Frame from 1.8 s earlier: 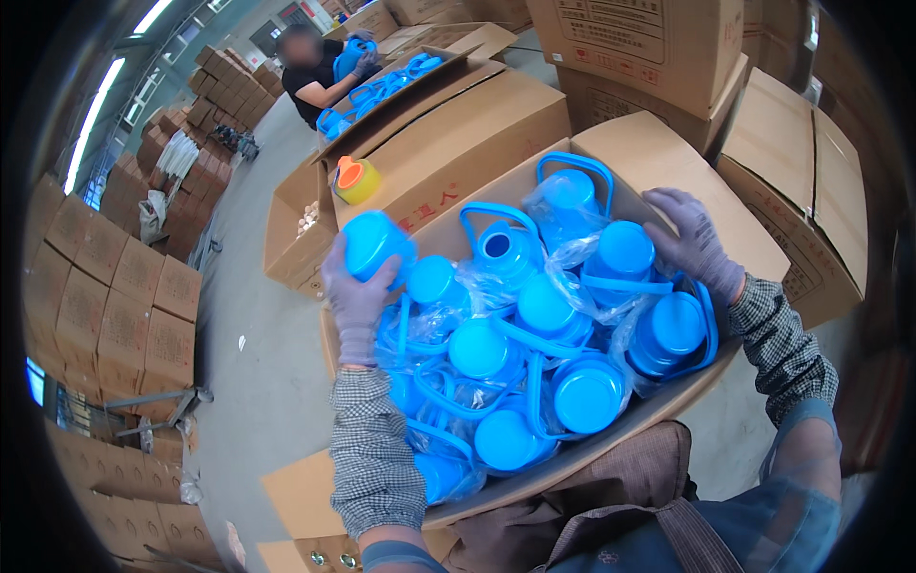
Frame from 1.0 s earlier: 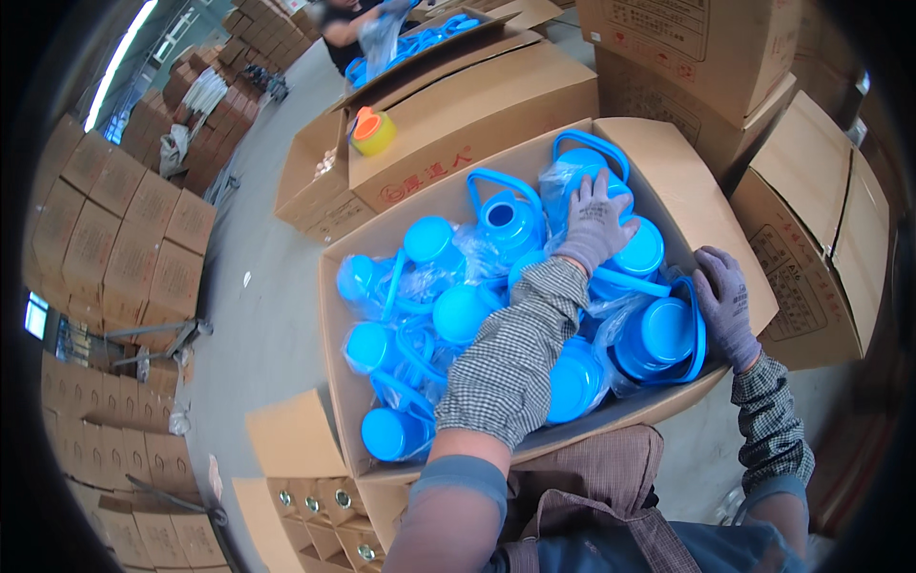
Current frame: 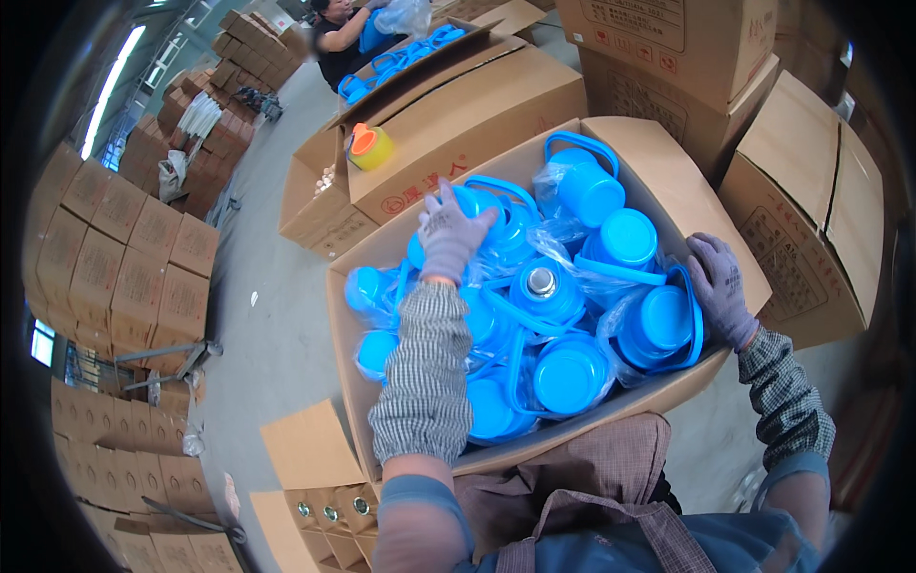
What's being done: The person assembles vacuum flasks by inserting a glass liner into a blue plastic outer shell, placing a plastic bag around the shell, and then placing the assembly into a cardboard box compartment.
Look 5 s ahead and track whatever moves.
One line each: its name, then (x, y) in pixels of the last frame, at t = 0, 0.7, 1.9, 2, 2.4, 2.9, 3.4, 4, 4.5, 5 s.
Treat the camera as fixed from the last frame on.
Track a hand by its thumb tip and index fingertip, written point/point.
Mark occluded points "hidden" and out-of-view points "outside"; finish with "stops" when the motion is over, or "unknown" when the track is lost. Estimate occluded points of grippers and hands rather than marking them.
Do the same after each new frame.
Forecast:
blue plastic cup cap: (474, 212) (494, 210) stops
small silver-topped stopper: (541, 281) (539, 281) (207, 213) (167, 230) hidden hidden hidden hidden hidden hidden
blue flask shell with handle: (545, 299) (545, 299) (545, 299) (545, 299) (545, 299) (544, 295) (521, 266) (401, 374) (529, 491) (529, 521)
round blue flask base: hidden hidden hidden hidden hidden hidden hidden hidden (469, 438) (474, 472)
silvery glass liner: hidden hidden hidden hidden (530, 296) (539, 285) (484, 238) (329, 470) hidden hidden
clear plastic bag: (561, 255) (561, 255) (561, 255) (561, 255) (561, 255) (584, 269) (576, 242) (540, 291) stops
left hand: (496, 211)/(444, 185) (542, 283)/(539, 270) (487, 466)/(483, 441) (488, 471)/(484, 447) (460, 344)/(453, 314) (499, 328)/(503, 308) (460, 227)/(444, 221) outside/(211, 569) outside (403, 505)/(419, 465)
right hand: (693, 263)/(693, 243) (691, 260)/(690, 242) (253, 222)/(278, 210) (267, 285)/(285, 269) (584, 268)/(577, 245) (572, 249)/(596, 230) (573, 239)/(578, 218) (522, 257)/(506, 235) (525, 394)/(496, 426) (519, 459)/(490, 423)

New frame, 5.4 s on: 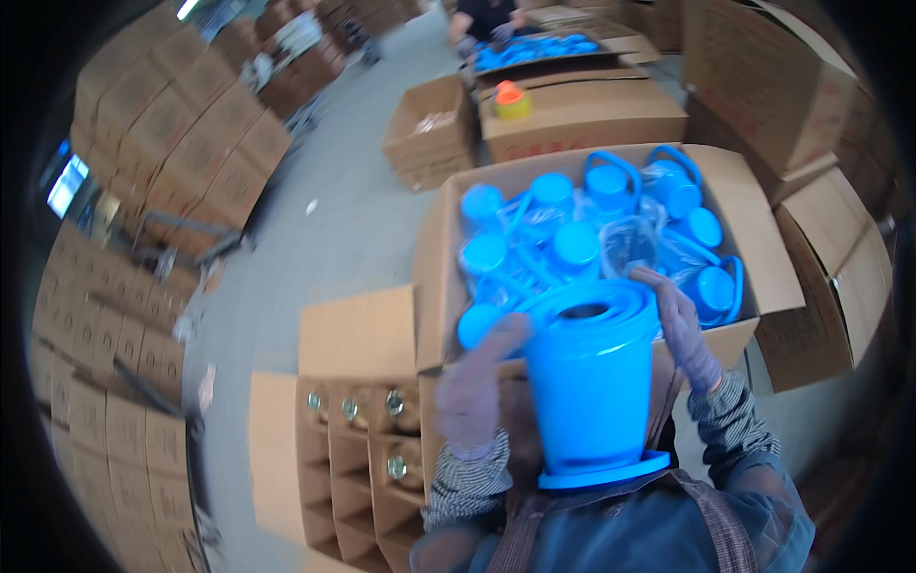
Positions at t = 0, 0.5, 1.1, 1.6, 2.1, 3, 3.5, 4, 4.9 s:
blue flask shell with handle: (593, 401) (584, 388) (581, 400) (589, 414) (527, 462) (337, 451) (351, 443) (352, 439) (393, 319)
round blue flask base: (587, 308) (573, 313) (493, 244) (485, 264) stops
silvery glass liner: hidden hidden (571, 357) (588, 337) (473, 391) (333, 439) (350, 430) (343, 431) (339, 430)
left hand: (469, 363)/(487, 309) (510, 308)/(509, 272) (455, 233)/(458, 228) (588, 368)/(609, 318) (427, 473)/(430, 448) (310, 471)/(293, 455) (323, 471)/(325, 451) (324, 467)/(331, 450) (332, 455)/(345, 456)
right hand: (655, 298)/(639, 273) (649, 279)/(634, 253) (605, 241)/(577, 247) (659, 419)/(653, 393) (580, 437)/(554, 420) (363, 454)/(371, 441) (347, 449)/(336, 425) (343, 440)/(339, 431) (469, 338)/(448, 317)

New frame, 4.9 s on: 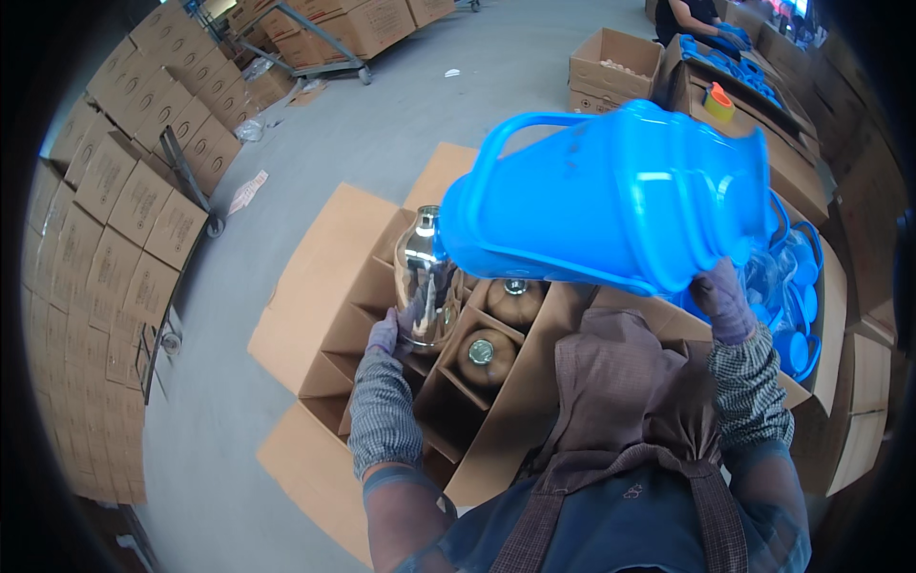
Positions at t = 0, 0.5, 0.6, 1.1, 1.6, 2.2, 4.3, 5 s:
blue flask shell with handle: (601, 203) (698, 277) (701, 310) (675, 349) (688, 361) (724, 357) (732, 381) (734, 385)
round blue flask base: (679, 214) (679, 214) (679, 214) (679, 214) (670, 215) (798, 247) (775, 304) (778, 304)
silvery glass liner: (426, 282) (416, 307) (417, 308) (435, 325) stops
left hand: (399, 305)/(404, 314) (390, 312)/(406, 308) (393, 310)/(394, 306) (683, 240)/(681, 251) (698, 289)/(694, 284) (726, 241)/(718, 215) (759, 288)/(754, 269) (756, 286)/(755, 282)
right hand: (674, 263)/(668, 234) (738, 331)/(741, 309) (753, 358)/(743, 328) (705, 397)/(703, 376) (687, 218)/(693, 221) (795, 270)/(818, 220) (793, 302)/(779, 295) (800, 317)/(785, 307)

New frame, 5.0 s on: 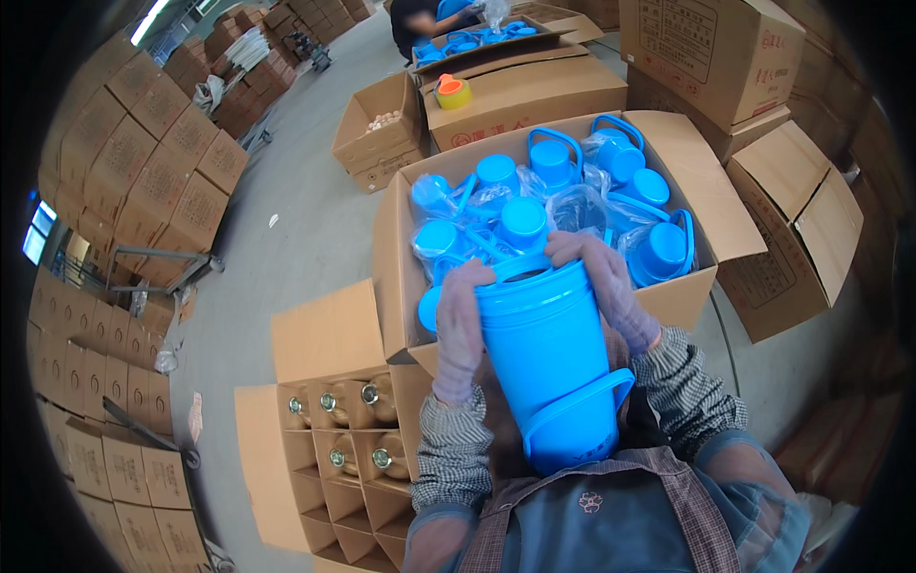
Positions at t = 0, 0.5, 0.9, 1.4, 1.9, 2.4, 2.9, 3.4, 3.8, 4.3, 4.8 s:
blue flask shell with handle: (554, 372) (540, 378) (539, 374) (548, 358) (526, 366) (526, 366) (526, 366) (552, 357) (551, 273) (611, 193) (600, 183)
round blue flask base: (527, 276) (498, 286) (500, 285) (515, 278) (479, 301) (479, 301) (479, 301) (496, 280) hidden hidden hidden
clear plastic bag: (577, 211) (577, 211) (577, 211) (577, 211) (564, 227) (536, 223) (466, 349) (459, 291) (490, 212) (495, 185) (528, 202)
left hand: (480, 290)/(488, 278) (438, 287)/(468, 264) (463, 277)/(477, 256) (453, 285)/(462, 249) (507, 259)/(502, 250) (499, 222)/(465, 203) (488, 448)/(484, 436) (465, 367)/(461, 353) (482, 293)/(480, 278) (543, 192)/(540, 184) (554, 209)/(552, 208)
right hand: (573, 257)/(550, 262) (542, 280)/(532, 271) (565, 289)/(541, 271) (558, 257)/(542, 225) (563, 204)/(560, 187) (558, 195)/(559, 202) (623, 460)/(591, 440) (628, 413)/(604, 392) (692, 304)/(672, 278) (743, 183)/(727, 175) (640, 123)/(631, 122)

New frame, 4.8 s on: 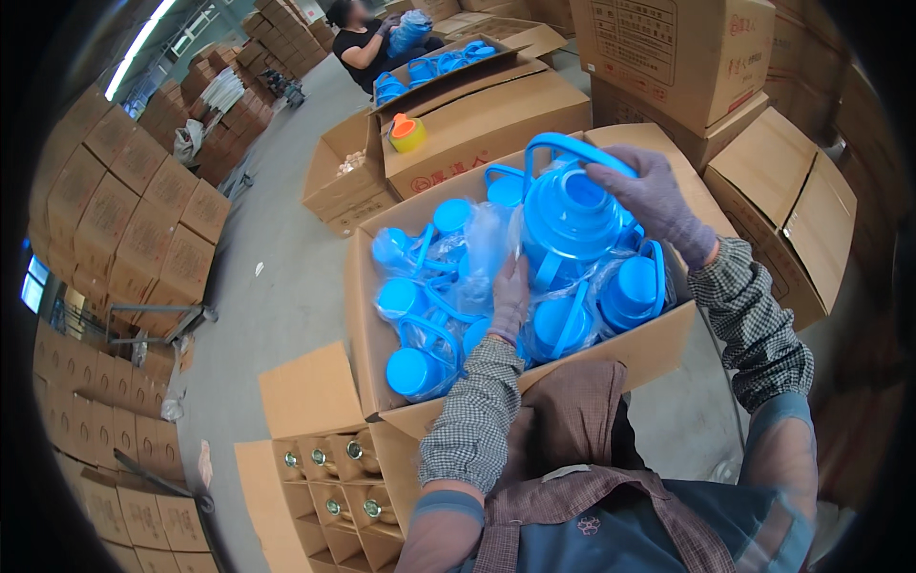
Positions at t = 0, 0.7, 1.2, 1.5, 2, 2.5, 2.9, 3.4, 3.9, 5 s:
blue plastic cup cap: (560, 324) (560, 324) (564, 298) (538, 225) (544, 244) stops
small silver-topped stopper: hidden hidden hidden hidden (545, 302) (307, 126) hidden hidden hidden hidden
blue flask shell with handle: (570, 222) (554, 264) stops
clear plastic bag: (494, 251) (527, 229) (527, 229) hidden hidden hidden hidden hidden hidden hidden
blue flask shell with handle: (561, 345) (561, 345) (561, 345) (561, 345) (561, 345) (561, 345) (573, 330) (557, 301) (489, 248) (499, 458)
round blue flask base: hidden hidden hidden hidden hidden hidden hidden hidden (618, 290) (435, 404)
silvery glass liner: hidden hidden hidden hidden (556, 322) (556, 322) (550, 305) (541, 278) (364, 209) hidden
clear plastic bag: (587, 327) (587, 327) (587, 327) (587, 327) (587, 327) (587, 327) (587, 327) (568, 326) (538, 307) (485, 285)
left hand: (522, 256)/(522, 251) (541, 288)/(540, 272) (566, 325)/(561, 279) (556, 252)/(534, 212) (526, 274)/(513, 248) (502, 322)/(489, 299) (598, 303)/(576, 277) (541, 247)/(534, 245) (287, 141)/(296, 135) (391, 442)/(414, 424)
right hand: (596, 168)/(589, 163) (555, 221)/(565, 209) (585, 294)/(581, 279) (559, 318)/(561, 296) (538, 316)/(538, 302) (363, 172)/(376, 180) (605, 252)/(602, 248) (595, 313)/(590, 279) (582, 323)/(580, 320) (454, 412)/(447, 372)

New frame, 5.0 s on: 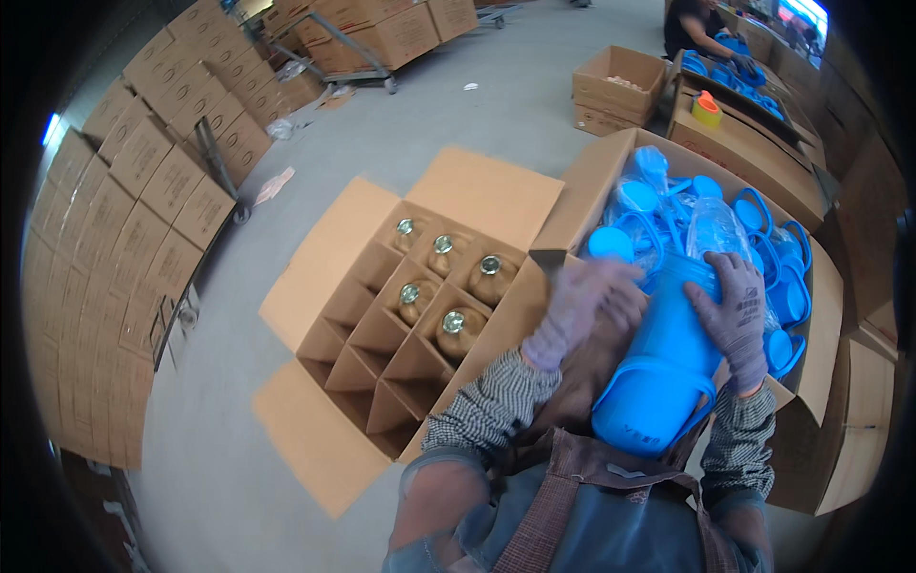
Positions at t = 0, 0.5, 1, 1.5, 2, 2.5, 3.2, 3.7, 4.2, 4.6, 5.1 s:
blue flask shell with handle: (664, 358) (668, 341) (677, 339) (672, 349) (659, 359) (597, 360) (403, 236) (431, 175) (668, 165) (760, 276) (790, 308)
round blue flask base: (690, 272) (694, 269) (709, 273) (723, 266) (622, 228) (615, 239) stops
silvery glass liner: hidden hidden hidden hidden (680, 309) (573, 289) (445, 202) (381, 271) (373, 257) (368, 256) (364, 266)
left hand: (618, 273)/(635, 277) (636, 228)/(651, 231) (621, 219)/(642, 224) (739, 308)/(754, 238) (629, 188)/(614, 183) (564, 315)/(590, 268) (325, 258)/(354, 248) (352, 269)/(349, 274) (366, 260)/(340, 248) (377, 246)/(342, 232) (355, 246)/(335, 243)
right hand: (690, 290)/(709, 260) (754, 281)/(742, 256) (767, 297)/(749, 265) (733, 252)/(699, 234) (720, 324)/(719, 312) (646, 385)/(644, 353) (442, 246)/(437, 245) (477, 201)/(480, 202) (734, 240)/(735, 213) (797, 354)/(812, 331) (799, 381)/(819, 365)

